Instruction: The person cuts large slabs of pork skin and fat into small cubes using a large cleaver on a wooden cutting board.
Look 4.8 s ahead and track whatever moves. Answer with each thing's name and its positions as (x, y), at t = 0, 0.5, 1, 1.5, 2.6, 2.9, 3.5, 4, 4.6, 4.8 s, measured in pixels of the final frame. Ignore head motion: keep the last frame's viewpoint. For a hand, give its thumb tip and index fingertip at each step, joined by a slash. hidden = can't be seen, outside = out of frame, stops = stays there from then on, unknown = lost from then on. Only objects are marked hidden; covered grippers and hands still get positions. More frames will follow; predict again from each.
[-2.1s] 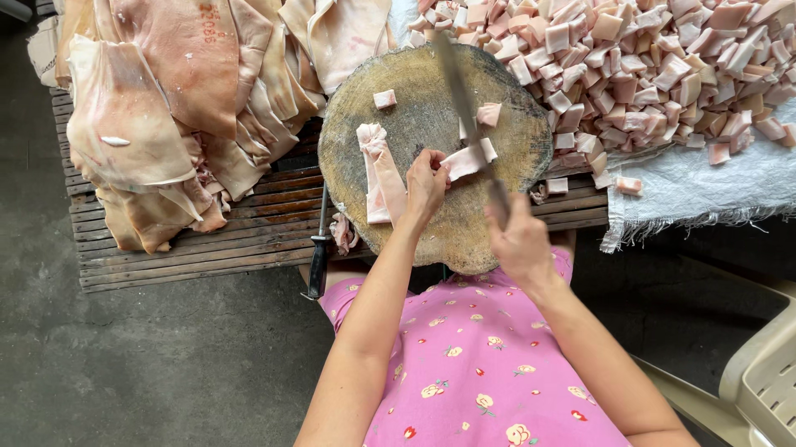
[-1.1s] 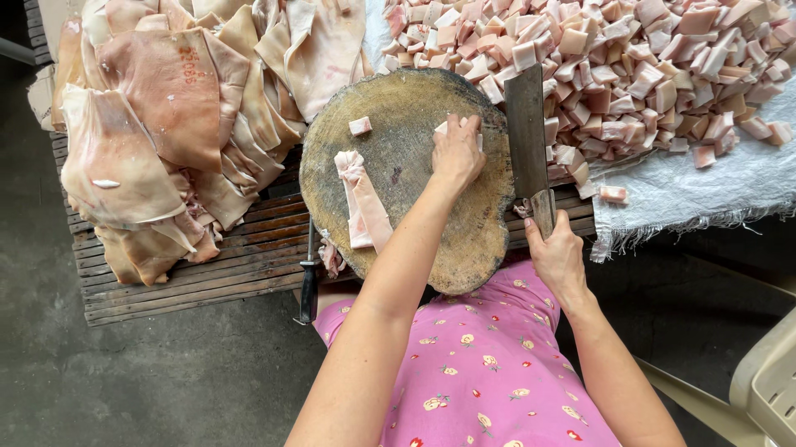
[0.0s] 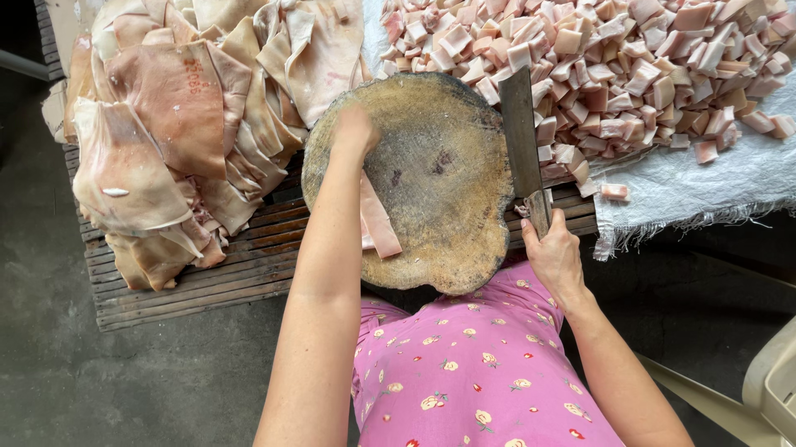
large cleaver: (522, 144) (524, 142) (506, 158) (506, 157) (487, 137) (466, 160) (450, 163) (434, 183) (425, 183) (443, 158)
long pork skin strip: (376, 217) (371, 213) (430, 158) (460, 204) (434, 196) (425, 200) (424, 199) (424, 200) (424, 199) hidden
left hand: (372, 130)/(363, 113) (355, 140)/(352, 141) (425, 187)/(423, 173) (444, 220)/(425, 211) (413, 204)/(406, 195) (411, 201)/(404, 193) (414, 198)/(410, 192) (415, 197)/(414, 192) (417, 202)/(412, 186) (406, 205)/(402, 188)
right hand: (525, 221)/(541, 221) (525, 216)/(541, 219) (514, 231)/(532, 229) (512, 229)/(530, 227) (489, 239)/(510, 224) (497, 240)/(510, 236) (485, 244)/(500, 234) (469, 254)/(486, 245) (463, 249)/(479, 244) (475, 245)/(488, 236)

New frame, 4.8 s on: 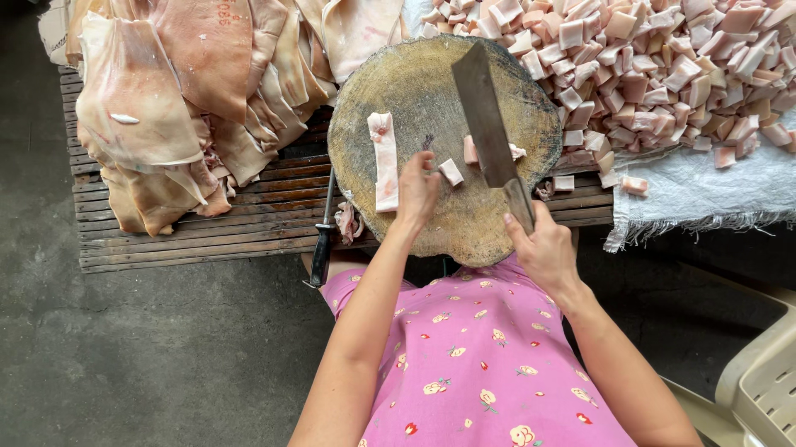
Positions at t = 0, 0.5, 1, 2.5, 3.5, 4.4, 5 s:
large cleaver: (488, 127) (480, 188) (501, 162) (453, 152) (497, 90) (459, 161) (445, 159)
long pork skin strip: (384, 161) (391, 161) (391, 158) (419, 169) (443, 167) (446, 173) (444, 174)
bunch of pork skin cubes: (485, 150) (485, 150) (517, 144) (487, 149) stops
left hand: (432, 176)/(429, 158) (405, 189)/(392, 183) (408, 176)/(383, 163) (388, 179)/(384, 172) (417, 176)/(417, 168) (426, 171)/(422, 168) (430, 174)/(429, 170)
right hand: (508, 219)/(520, 212) (517, 251)/(530, 243) (519, 234)/(534, 231) (479, 208)/(494, 204) (514, 204)/(530, 197) (485, 224)/(501, 217) (475, 228)/(492, 218)

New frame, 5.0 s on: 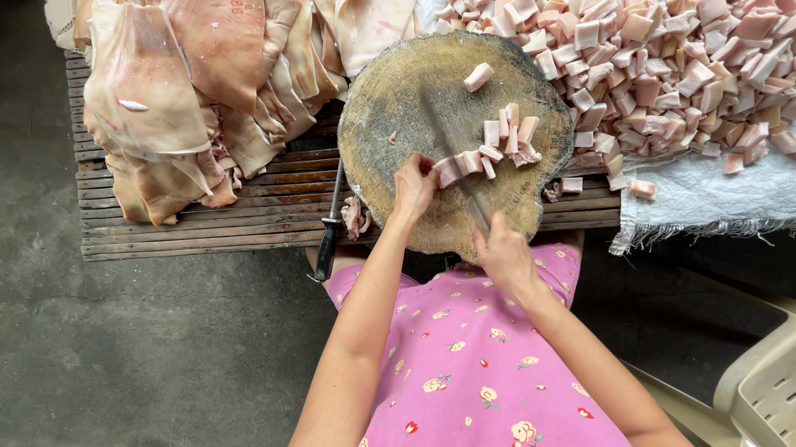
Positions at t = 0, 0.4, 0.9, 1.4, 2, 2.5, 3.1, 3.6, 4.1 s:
large cleaver: (450, 155) (507, 126) (559, 158) (712, 39) (582, 153) (560, 130) (545, 131) stops
pork skin slab: (142, 88) (142, 88) (142, 88) (142, 88) (142, 88) (142, 88) (135, 77) (114, 47) (329, 97)
small pork skin cube: (478, 76) (478, 76) (478, 76) (478, 76) (553, 21) hidden hidden hidden hidden
bunch of pork skin cubes: (507, 139) (507, 139) (573, 105) outside hidden hidden hidden hidden hidden
left hand: (434, 170)/(432, 166) (435, 170)/(432, 161) (511, 173)/(496, 114) (619, 53)/outside (541, 59)/(539, 21) (332, 123)/(329, 110) (222, 126)/(144, 98) (101, 102)/(89, 83) (287, 65)/(284, 40)
right hand: (478, 225)/(495, 216) (520, 218)/(526, 219) (538, 231)/(544, 240) (662, 130)/(676, 135) (581, 237)/(581, 248) (559, 220)/(571, 213) (545, 207)/(564, 211) (545, 208)/(563, 211) (546, 204)/(555, 207)

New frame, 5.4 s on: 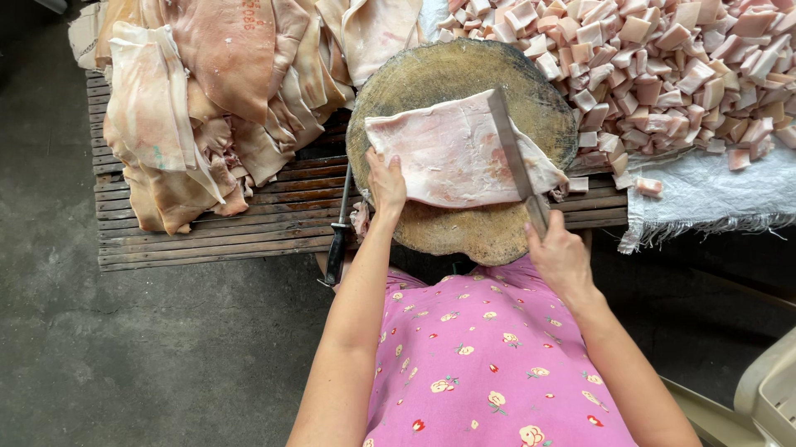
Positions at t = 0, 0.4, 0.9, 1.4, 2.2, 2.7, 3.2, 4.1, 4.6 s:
large cleaver: (512, 151) (495, 148) (560, 81) (496, 112) (508, 158) (498, 162) (518, 140) (467, 143) (448, 79)
pork skin slab: (450, 151) (436, 156) (439, 159) (447, 160) (447, 167) (445, 168) (432, 163) (426, 169) (434, 184)
left hand: (395, 159)/(375, 149) (371, 166)/(357, 160) (419, 150)/(399, 121) (460, 135)/(459, 116) (428, 157)/(444, 145) (423, 161)/(438, 149) (421, 126)/(407, 113) (433, 141)/(425, 124) (434, 140)/(445, 132)
right hand: (530, 224)/(550, 222) (514, 217)/(533, 212) (526, 183)/(545, 178) (504, 183)/(526, 177) (529, 234)/(545, 221) (518, 237)/(538, 233) (529, 223)/(543, 216) (486, 208)/(505, 194) (474, 152)/(489, 138)

